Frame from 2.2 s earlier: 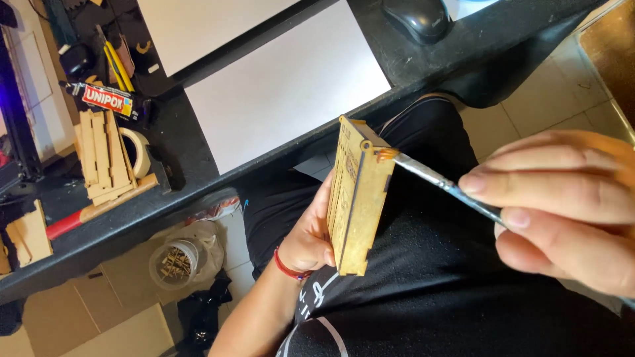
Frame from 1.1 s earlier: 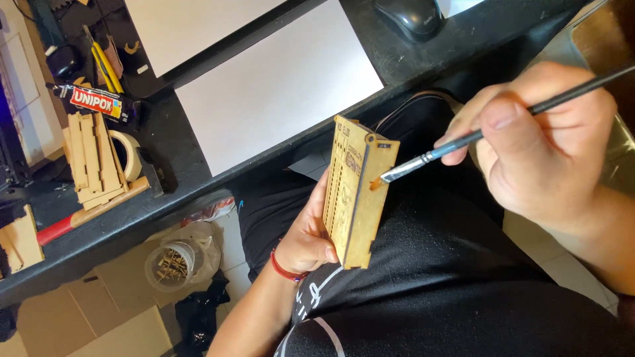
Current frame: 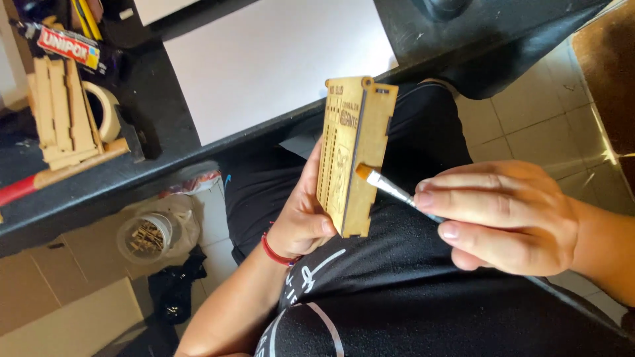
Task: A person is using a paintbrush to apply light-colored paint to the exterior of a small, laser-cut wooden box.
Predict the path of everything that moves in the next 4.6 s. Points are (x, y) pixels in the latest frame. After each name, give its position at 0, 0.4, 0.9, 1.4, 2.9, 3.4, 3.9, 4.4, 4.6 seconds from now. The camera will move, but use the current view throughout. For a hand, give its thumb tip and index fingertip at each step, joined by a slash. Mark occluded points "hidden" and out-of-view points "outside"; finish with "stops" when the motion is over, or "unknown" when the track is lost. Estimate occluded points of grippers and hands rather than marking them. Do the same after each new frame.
small laser-cut wooden box: (355, 155) (360, 159) (358, 153) (366, 159) (370, 160) (366, 155) (369, 151) (366, 158) (364, 163)
flat paintbrush with dark handle: (481, 245) (491, 233) (490, 212) (496, 146) (518, 197) (495, 241) (507, 185) (517, 186) (538, 177)
left hand: (334, 228)/(331, 134) (343, 234)/(328, 136) (341, 231)/(331, 135) (344, 233)/(336, 133) (340, 234)/(346, 136) (338, 226)/(343, 136) (338, 223)/(346, 135) (333, 229)/(342, 139) (330, 232)/(344, 140)
right hand: (457, 266)/(449, 228) (474, 258)/(464, 224) (493, 236)/(471, 209) (495, 134)/(473, 145) (524, 233)/(515, 202) (480, 245)/(478, 226) (508, 200)/(500, 177) (519, 201)/(513, 179) (551, 187)/(548, 167)

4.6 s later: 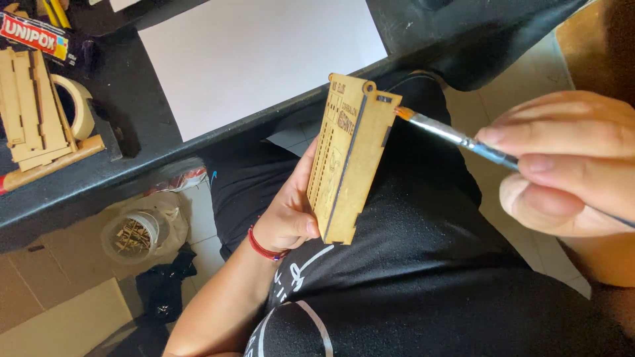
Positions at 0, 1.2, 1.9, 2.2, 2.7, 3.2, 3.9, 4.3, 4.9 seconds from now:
small laser-cut wooden box: (350, 157) (357, 168) (354, 164) (356, 163) (356, 159) (335, 161) (325, 157) (341, 141) (360, 155)
flat paintbrush with dark handle: (526, 169) (565, 183) (529, 173) (502, 189) (511, 168) (593, 179) (483, 249) (412, 276) (449, 261)
left hand: (316, 229)/(330, 133) (316, 240)/(338, 141) (312, 233)/(337, 136) (315, 233)/(339, 138) (313, 226)/(340, 136) (293, 220)/(341, 133) (273, 231)/(333, 144) (292, 227)/(324, 134) (334, 236)/(310, 130)
right hand: (539, 179)/(537, 158) (628, 235)/(584, 182) (520, 197)/(529, 176) (490, 194)/(500, 178) (527, 193)/(521, 169) outside/(611, 191) (540, 328)/(498, 262) (399, 294)/(393, 270) (409, 266)/(403, 246)

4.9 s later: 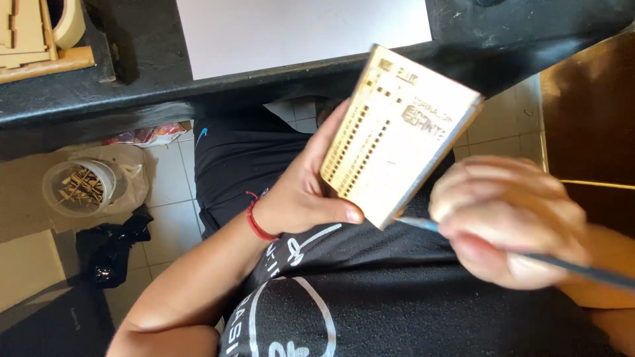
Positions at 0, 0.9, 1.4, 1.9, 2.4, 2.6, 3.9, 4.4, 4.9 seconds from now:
small laser-cut wooden box: (399, 135) (394, 118) (398, 129) (386, 148) (374, 166) (393, 182) (423, 154) (363, 134) (370, 136)
flat paintbrush with dark handle: (501, 248) (489, 260) (474, 273) outside (552, 101) (529, 82) (530, 98) outside outside
left hand: (355, 212)/(345, 99) (344, 201)/(353, 101) (347, 204)/(358, 102) (338, 210)/(367, 113) (311, 215)/(387, 125) (306, 223)/(399, 134) (408, 185)/(413, 115) (372, 165)/(362, 111) (374, 165)/(368, 114)
right hand: (456, 248)/(447, 228) (513, 327)/(486, 264) (511, 306)/(493, 257) outside (536, 109)/(509, 56) (547, 136)/(455, 67) (518, 143)/(496, 88) outside outside

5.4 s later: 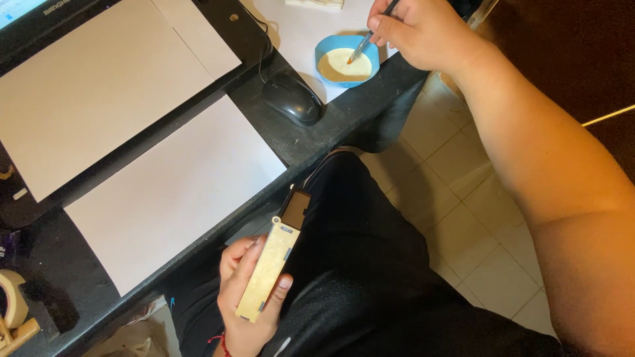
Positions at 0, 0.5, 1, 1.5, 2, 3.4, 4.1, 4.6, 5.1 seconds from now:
small laser-cut wooden box: (272, 258) (273, 256) (273, 255) (272, 255) (276, 253) (242, 231) (270, 266) (294, 276) (258, 259)
flat paintbrush with dark handle: (380, 20) (374, 29) (399, 17) (378, 27) (421, 18) (364, 210) (446, 182) (334, 231) (477, 7)
left hand: (289, 277)/(261, 240) (288, 276)/(261, 239) (288, 274)/(263, 238) (288, 275)/(262, 238) (291, 273)/(266, 237) (256, 259)/(229, 229) (252, 304)/(258, 246) (273, 300)/(231, 235) (268, 277)/(255, 245)
right hand: (374, 21)/(373, 26) (361, 36)/(365, 35) outside/(397, 12) (364, 29)/(369, 34) outside/(424, 11) (348, 220)/(353, 201) (441, 206)/(424, 189) (322, 269)/(308, 255) (444, 5)/(410, 4)

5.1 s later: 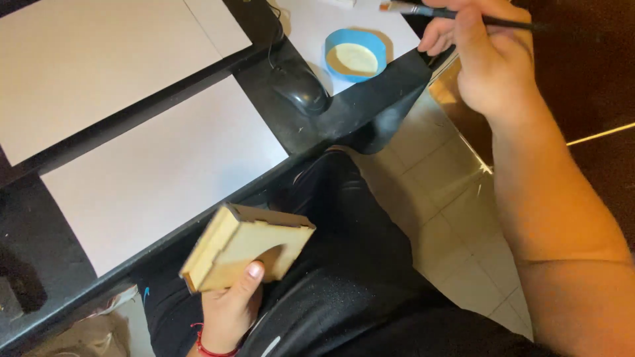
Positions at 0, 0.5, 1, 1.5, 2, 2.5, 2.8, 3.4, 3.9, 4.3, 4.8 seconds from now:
small laser-cut wooden box: (248, 250) (249, 232) (276, 233) (276, 224) (276, 224) (277, 221) (280, 220) (275, 217) (254, 239) (251, 243) (252, 237)
flat paintbrush with dark handle: (486, 20) (404, 31) (405, 23) (402, 32) (396, 36) (405, 27) (419, 32) (368, 220) (347, 274) (335, 251) (351, 267)
left hand: (257, 268)/(246, 236) (261, 246)/(247, 220) (295, 245)/(277, 211) (296, 236)/(279, 207) (294, 238)/(276, 206) (295, 234)/(278, 206) (298, 234)/(280, 203) (278, 224)/(255, 195) (260, 251)/(231, 223) (256, 251)/(228, 226) (255, 245)/(228, 222)
right hand: (459, 13)/(423, 11) (378, 40)/(375, 42) (392, 34)/(385, 30) (378, 49)/(377, 46) (380, 47)/(374, 46) (393, 35)/(387, 36) (428, 18)/(421, 28) (374, 223)/(380, 207) (318, 265)/(323, 264) (311, 256)/(329, 251) (324, 260)/(335, 260)

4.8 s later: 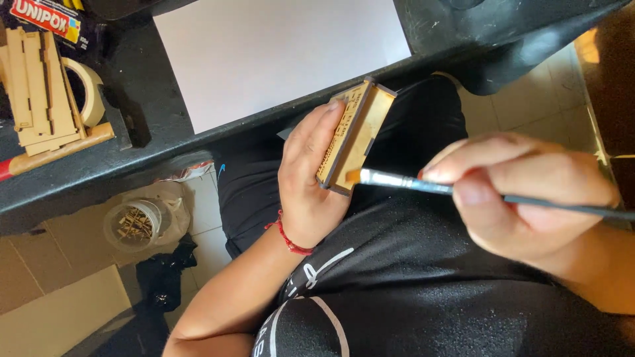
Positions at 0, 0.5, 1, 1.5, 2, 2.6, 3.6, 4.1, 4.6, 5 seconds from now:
small laser-cut wooden box: (355, 135) (354, 142) (349, 139) (347, 142) (345, 142) (347, 143) (347, 147) (329, 184) (333, 166) (336, 160)
flat paintbrush with dark handle: (491, 195) (523, 165) (524, 179) (535, 174) (512, 226) (537, 192) (632, 132) (547, 201) outside outside
left hand: (354, 147)/(337, 108) (352, 149)/(336, 111) (344, 148)/(335, 113) (342, 150)/(331, 114) (345, 151)/(329, 114) (344, 153)/(333, 115) (345, 169)/(347, 121) (305, 187)/(346, 153) (313, 171)/(339, 139) (317, 152)/(335, 129)
right hand: (464, 176)/(462, 184) (484, 136)/(496, 165) (471, 141)/(481, 166) (495, 133)/(508, 160) (473, 178)/(487, 210) (482, 151)/(491, 177) outside (567, 213)/(524, 181) outside outside

